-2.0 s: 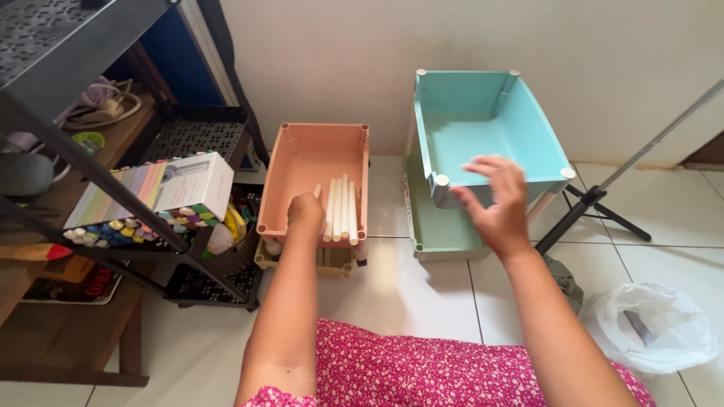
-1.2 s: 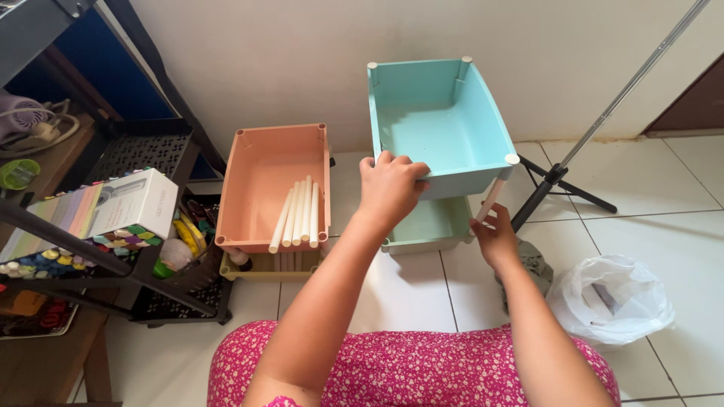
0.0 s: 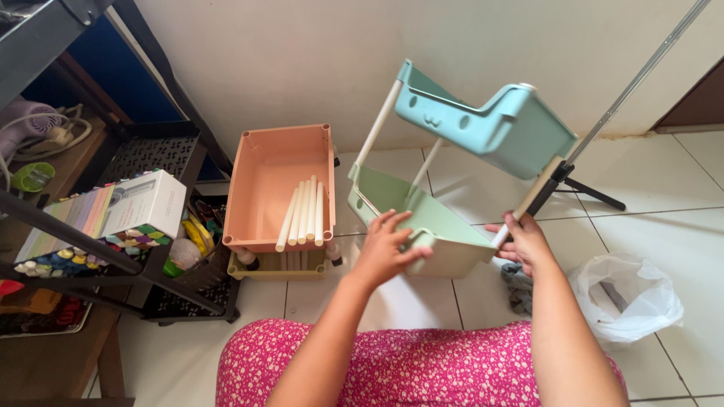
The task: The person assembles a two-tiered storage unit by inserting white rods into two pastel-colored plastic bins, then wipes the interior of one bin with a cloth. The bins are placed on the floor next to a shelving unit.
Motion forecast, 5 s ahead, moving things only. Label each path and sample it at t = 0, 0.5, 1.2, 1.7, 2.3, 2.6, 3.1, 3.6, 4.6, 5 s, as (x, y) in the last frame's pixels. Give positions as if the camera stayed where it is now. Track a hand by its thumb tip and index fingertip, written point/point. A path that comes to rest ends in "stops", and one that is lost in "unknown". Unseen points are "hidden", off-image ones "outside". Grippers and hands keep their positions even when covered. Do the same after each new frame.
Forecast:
light blue plastic bin: (481, 122) (499, 125) (469, 109) (450, 100) (480, 131) (477, 165) (479, 164) (480, 177) (494, 188) (491, 191)
pale green plastic bin: (421, 224) (425, 222) (417, 236) (388, 220) (376, 184) (359, 173) (359, 167) (357, 191) stops
white rod: (525, 205) (531, 207) (499, 189) (479, 166) (463, 154) (447, 176) (442, 180) (436, 192) (443, 209) (442, 214)
white rod: (428, 163) (434, 171) (485, 185) (493, 172) (466, 221) (431, 242) (432, 243) (434, 279) stops
white rod: (378, 124) (395, 119) (408, 160) (411, 160) (413, 204) (414, 228) (407, 230) (400, 231) hidden hidden
left hand: (427, 253)/(415, 239) (433, 249)/(417, 213) (421, 219)/(410, 191) (453, 229)/(447, 212) (412, 191)/(417, 174) (387, 192)/(399, 181) (460, 197)/(459, 175) (491, 207)/(485, 199) (470, 222)/(452, 214) (487, 237)/(444, 226)
right hand: (510, 215)/(504, 218) (511, 218)/(513, 218) (473, 212)/(481, 209) (484, 211)/(472, 209) (519, 211)/(519, 202) (506, 207)/(535, 182) (504, 201)/(526, 174) (503, 202)/(514, 192) (525, 210)/(518, 212) (525, 213)/(520, 215)

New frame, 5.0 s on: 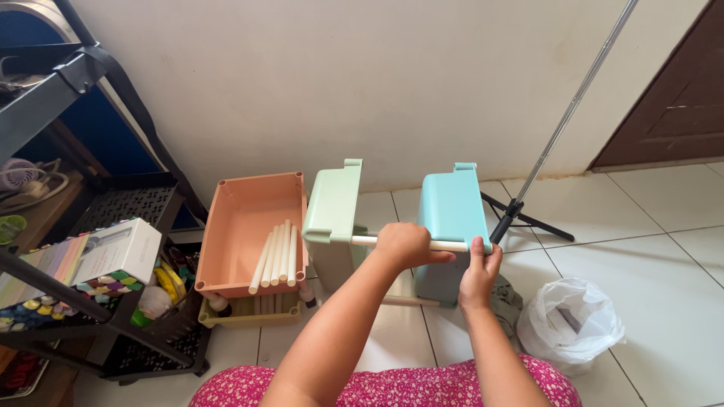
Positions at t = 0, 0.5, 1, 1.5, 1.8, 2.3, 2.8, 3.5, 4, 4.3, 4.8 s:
left hand: (451, 263)/(412, 256) (447, 252)/(416, 248) (448, 250)/(422, 241) (444, 239)/(419, 256) (449, 255)/(440, 243) (447, 252)/(450, 241) (433, 250)/(407, 247) (433, 252)/(410, 241) (358, 223)/(351, 208) (352, 226)/(350, 209) (351, 226)/(347, 210)
right hand: (482, 240)/(479, 242) (477, 239)/(476, 241) (475, 239)/(475, 241) (476, 239)/(474, 241) (477, 240)/(477, 241) (477, 240)/(476, 240) (478, 240)/(477, 241) (481, 237)/(481, 239) (460, 244)/(479, 225) (441, 248)/(451, 224) (439, 247)/(444, 228)

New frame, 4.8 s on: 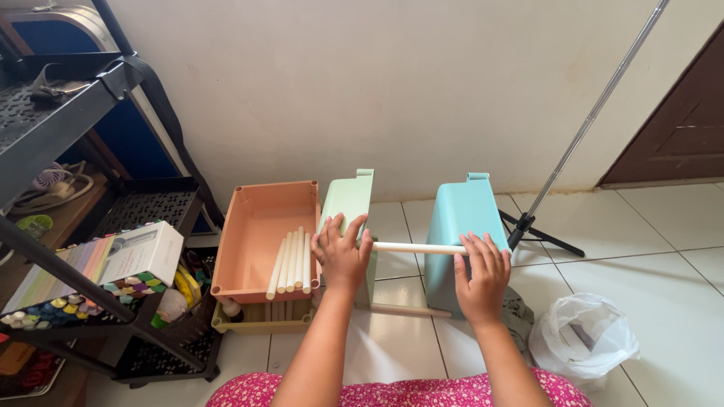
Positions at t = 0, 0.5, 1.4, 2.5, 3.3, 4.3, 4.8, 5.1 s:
right hand: (457, 257)/(462, 239) (469, 258)/(450, 239) (463, 251)/(459, 250) (391, 247)/(386, 250) (387, 246)/(382, 242) (386, 248)/(385, 253) (386, 253)/(382, 247) (389, 249)/(380, 246)

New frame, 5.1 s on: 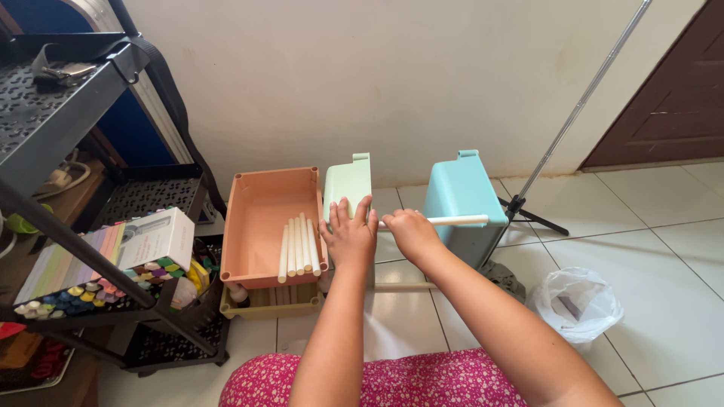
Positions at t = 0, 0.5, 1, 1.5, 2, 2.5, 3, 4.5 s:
light blue plastic bin: (464, 208) (477, 221) stops
white rod: (432, 222) (438, 237) (436, 230) stops
right hand: (396, 228)/(388, 226) (397, 227)/(394, 224) (383, 229)/(383, 232) (385, 230)/(385, 227) (384, 228)/(385, 222) (412, 239)/(408, 233) (413, 227)/(411, 228) (428, 226)/(425, 224)

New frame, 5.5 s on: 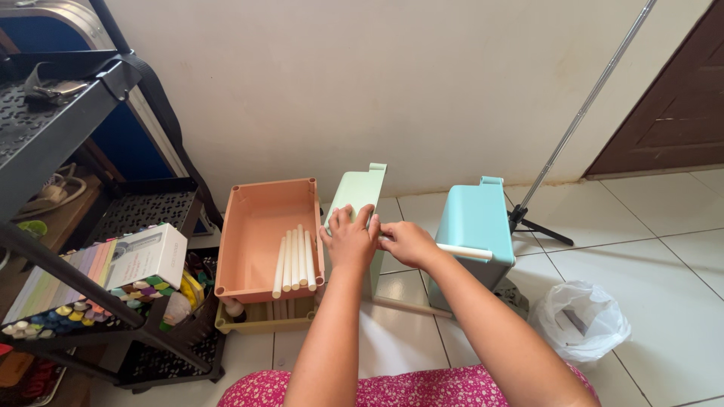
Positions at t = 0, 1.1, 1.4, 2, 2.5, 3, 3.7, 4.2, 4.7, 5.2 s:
pale green plastic bin: (355, 215) (356, 214) (353, 214) (354, 214) (354, 215) (352, 224) (362, 232) stops
white rod: (436, 246) (435, 246) (434, 247) (438, 246) (437, 246) (425, 247) (398, 268) (272, 237) (291, 254) (286, 244)
left hand: (376, 220)/(369, 208) (369, 220)/(369, 208) (370, 222)/(368, 208) (366, 221)/(366, 208) (364, 220)/(364, 207) (360, 225)/(361, 209) (358, 258)/(359, 252) (271, 276)/(258, 263) (292, 283)/(279, 268) (325, 286)/(328, 270)
right hand: (375, 243)/(374, 233) (373, 238)/(373, 234) (375, 242)/(377, 242) (369, 242)/(374, 236) (363, 250)/(380, 247) (367, 256)/(372, 247) (368, 291)/(375, 253) (471, 263)/(489, 238) (471, 262)/(500, 235) (460, 276)/(500, 253)

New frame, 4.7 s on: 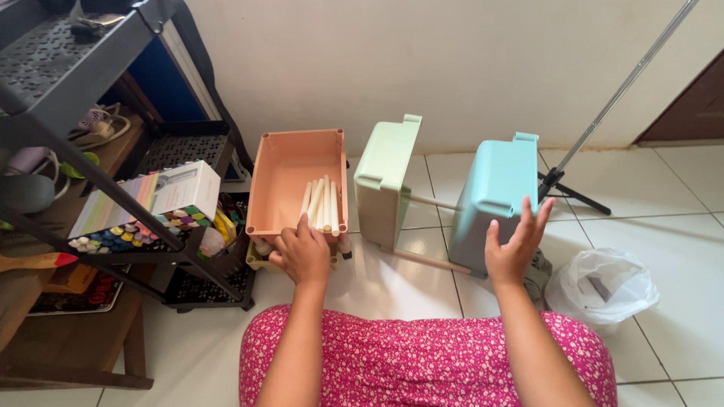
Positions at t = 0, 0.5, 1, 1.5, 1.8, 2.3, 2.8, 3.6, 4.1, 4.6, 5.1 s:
light blue plastic bin: (498, 201) (498, 202) (496, 204) (499, 200) (500, 194) (503, 195) (495, 206) (490, 208) stops
pale green plastic bin: (385, 183) (385, 183) (385, 183) (389, 177) (393, 176) (399, 182) (392, 196) (386, 203) stops
white rod: (431, 260) (431, 260) (437, 265) (442, 265) (446, 261) (455, 255) (459, 245) (456, 240) stops
white rod: (432, 201) (432, 201) (432, 201) (435, 202) (434, 215) (442, 245) (452, 279) stops
left hand: (314, 231)/(303, 215) (345, 235)/(349, 220) (413, 273)/(425, 253) (427, 266)/(433, 258) (436, 266)/(443, 259) (450, 259)/(454, 251) (451, 248)/(455, 241) (471, 245)/(454, 240) (474, 242)/(457, 249) (471, 246)/(470, 236) (482, 247)/(467, 236)
right hand: (494, 223)/(527, 197) (482, 238)/(526, 218) (477, 247)/(493, 257) (486, 238)/(512, 246) (489, 245)/(519, 234) (481, 254)/(542, 233) (483, 245)/(534, 230) (483, 237)/(532, 230) (489, 237)/(532, 231) (522, 237)/(521, 231) (525, 240)/(517, 243)

